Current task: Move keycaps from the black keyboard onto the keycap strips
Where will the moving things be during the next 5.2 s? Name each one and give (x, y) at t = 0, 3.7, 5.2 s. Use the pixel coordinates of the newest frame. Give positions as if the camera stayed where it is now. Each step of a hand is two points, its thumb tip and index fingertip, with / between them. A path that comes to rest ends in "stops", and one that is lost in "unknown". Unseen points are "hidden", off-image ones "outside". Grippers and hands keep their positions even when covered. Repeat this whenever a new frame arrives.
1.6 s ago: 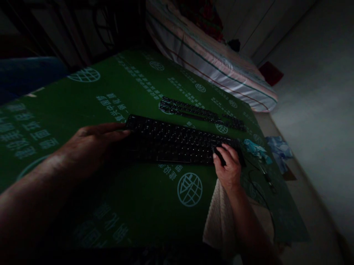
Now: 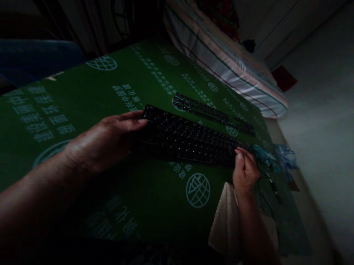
black keycap: (236, 152) (234, 143) (238, 142)
left hand: (148, 124)/(149, 113) (160, 128)/(150, 108) (157, 130)/(148, 105)
right hand: (239, 157)/(234, 151) (237, 148)/(228, 146) (245, 148)/(233, 144)

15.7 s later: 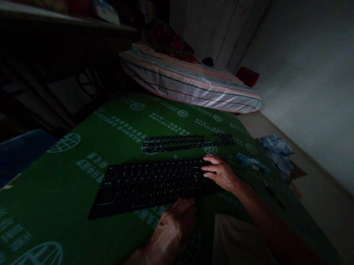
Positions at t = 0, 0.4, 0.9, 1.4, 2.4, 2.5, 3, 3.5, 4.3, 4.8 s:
black keycap: (203, 164) (203, 163) (204, 160) (204, 156) (205, 156) (206, 156) (207, 158) (208, 157) (206, 157) (207, 160)
left hand: (191, 216)/(199, 215) (193, 218)/(201, 215) (202, 187)/(207, 176) (205, 182)/(207, 172) stops
right hand: (205, 174)/(200, 169) (204, 174)/(200, 169) (203, 170)/(199, 166) (203, 167)/(200, 163) (204, 166)/(201, 161) (204, 166)/(202, 162) (205, 165)/(203, 166) (205, 165)/(204, 165) (207, 164)/(202, 161) (206, 169)/(204, 172)

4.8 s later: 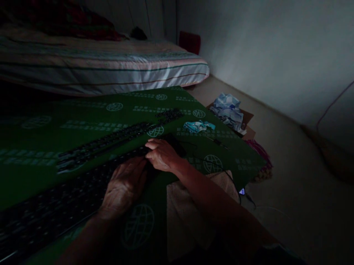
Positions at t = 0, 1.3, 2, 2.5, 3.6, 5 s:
black keycap: (147, 150) (148, 152) (149, 152) (147, 153) (152, 147) (156, 143)
left hand: (145, 173)/(148, 162) (141, 164)/(142, 163) (142, 164)/(143, 162) (141, 164)/(144, 162) (142, 164)/(141, 158) (151, 168)/(144, 158)
right hand: (149, 159)/(148, 163) (151, 167)/(145, 164) (150, 166)/(150, 164) (150, 167)/(147, 164) (154, 155)/(150, 153) (157, 151)/(159, 151)

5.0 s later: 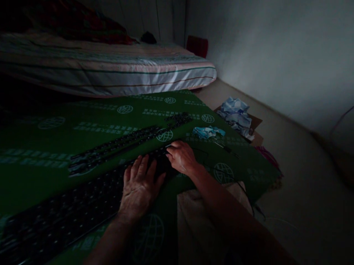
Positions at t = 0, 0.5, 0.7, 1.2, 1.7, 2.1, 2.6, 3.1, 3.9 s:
left hand: (163, 174)/(155, 162) (163, 173)/(155, 162) (162, 174)/(156, 162) (160, 177)/(155, 165) (159, 179)/(154, 166) (159, 179)/(154, 167) (161, 179)/(154, 167) (157, 181)/(153, 167) (159, 179)/(153, 167)
right hand: (168, 156)/(170, 156) (168, 155)/(170, 156) (168, 155)/(170, 156) (168, 157)/(166, 156) (166, 153)/(164, 151) (171, 128)/(170, 127) (167, 125)/(165, 127) (166, 123)/(164, 124) (164, 123)/(162, 122)

